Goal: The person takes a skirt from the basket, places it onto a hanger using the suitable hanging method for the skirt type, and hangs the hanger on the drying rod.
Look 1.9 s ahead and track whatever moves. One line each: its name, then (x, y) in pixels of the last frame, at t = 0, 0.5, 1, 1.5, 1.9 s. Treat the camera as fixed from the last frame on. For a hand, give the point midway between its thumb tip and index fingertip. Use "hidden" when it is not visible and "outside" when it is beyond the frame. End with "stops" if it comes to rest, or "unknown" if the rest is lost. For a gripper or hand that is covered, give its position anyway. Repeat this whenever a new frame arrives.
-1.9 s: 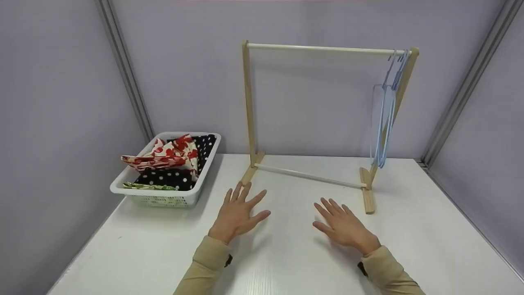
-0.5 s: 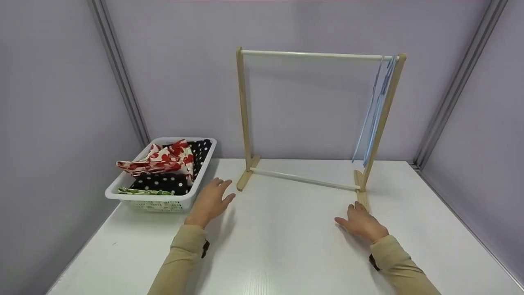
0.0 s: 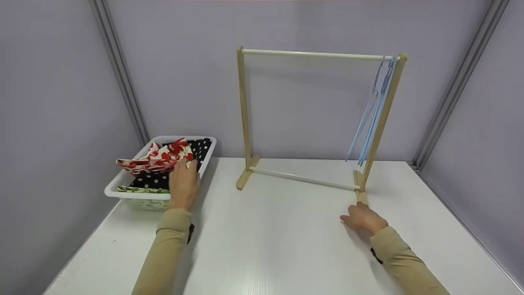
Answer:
left hand: (197, 169) (179, 162) (178, 162) (175, 164) unknown
right hand: (347, 216) (355, 207) stops

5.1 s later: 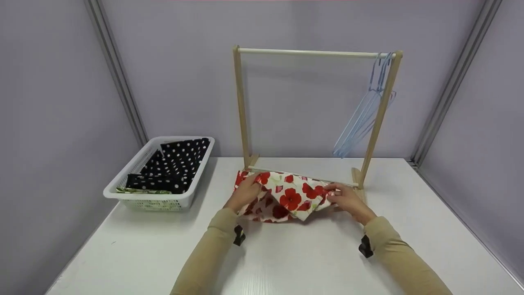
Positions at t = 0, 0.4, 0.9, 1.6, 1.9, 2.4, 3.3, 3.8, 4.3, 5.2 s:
white skirt with red flowers: (285, 197) (277, 199) (276, 190) (303, 205) (310, 214) (306, 214) (292, 208) stops
left hand: (261, 176) (257, 158) (257, 149) (284, 206) (287, 220) (267, 191) (268, 197) (267, 190) (256, 188) (259, 193)
right hand: (325, 192) (325, 207) (316, 169) (338, 167) (336, 174) (329, 170) (332, 168) (329, 186) (337, 182) (323, 210)

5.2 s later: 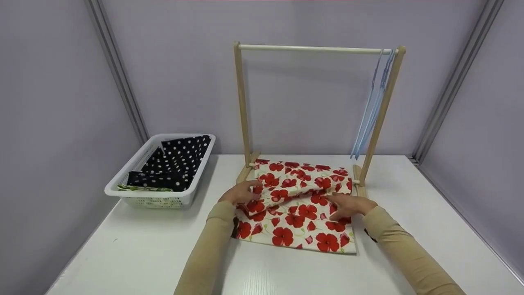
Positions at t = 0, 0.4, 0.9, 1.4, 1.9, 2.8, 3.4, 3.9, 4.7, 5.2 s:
left hand: (260, 191) (265, 201) (260, 179) (255, 185) (259, 183) (256, 206) (259, 212) (262, 217) (267, 219) (266, 220)
right hand: (324, 207) (324, 208) (324, 208) (328, 212) (327, 216) (322, 215) (317, 213) (330, 199) (368, 149) (354, 130)

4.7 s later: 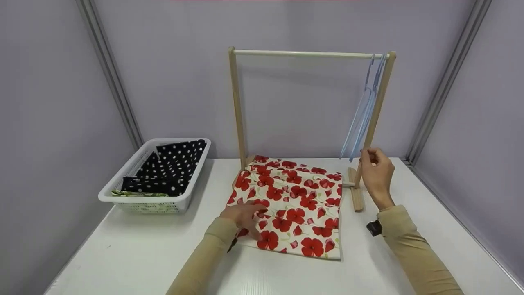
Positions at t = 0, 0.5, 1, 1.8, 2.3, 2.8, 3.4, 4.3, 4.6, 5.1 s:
light blue wire hanger: (357, 116) (357, 116) (354, 114) (356, 112) (365, 109) (367, 108) (364, 99) (343, 111) (334, 114) (326, 132)
right hand: (361, 151) (347, 133) (328, 135) (360, 125) (367, 126) (367, 124) (367, 121) (350, 137) (344, 143) (335, 151)

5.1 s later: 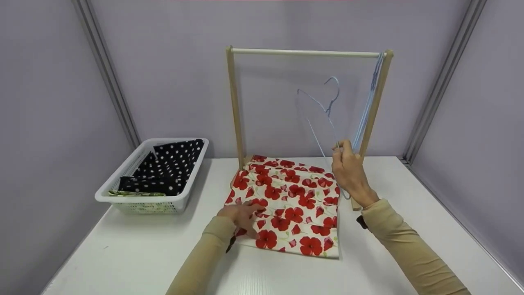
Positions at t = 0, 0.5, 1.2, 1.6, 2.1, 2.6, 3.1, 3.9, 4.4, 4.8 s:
white skirt with red flowers: (286, 207) (286, 207) (286, 207) (286, 207) (286, 207) (286, 207) (286, 207) (282, 204) (281, 200) (274, 195)
light blue wire hanger: (324, 131) (306, 164) (317, 179) (318, 186) (330, 192) (340, 197) (348, 197) (347, 197) stops
left hand: (260, 223) (260, 223) (260, 222) (260, 223) (260, 223) (260, 222) (262, 224) (313, 234) (311, 219) (290, 186)
right hand: (333, 150) (317, 169) (318, 178) (320, 176) (333, 176) (338, 168) (346, 171) (344, 175) (346, 174) (348, 174)

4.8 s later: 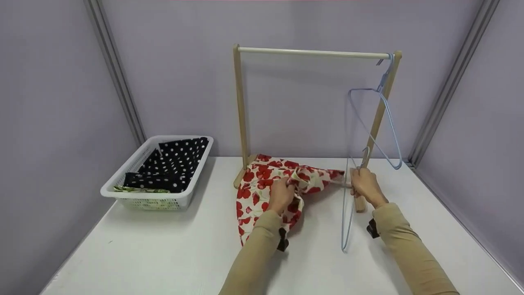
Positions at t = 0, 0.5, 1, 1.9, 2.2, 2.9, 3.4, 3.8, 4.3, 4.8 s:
white skirt with red flowers: (277, 195) (276, 194) (279, 196) (285, 206) (284, 206) (284, 206) (283, 207) (283, 208) (284, 209) (290, 210)
light blue wire hanger: (349, 196) (340, 194) (336, 195) (331, 197) (329, 198) (322, 197) (318, 198) (314, 204) (306, 205) (290, 204)
left hand: (293, 186) (292, 181) (309, 197) (326, 233) (328, 227) (325, 198) (318, 179) (318, 179) (309, 182) (294, 181)
right hand: (352, 176) (344, 174) (339, 174) (330, 175) (326, 176) (323, 219) (319, 215) (316, 214) stops

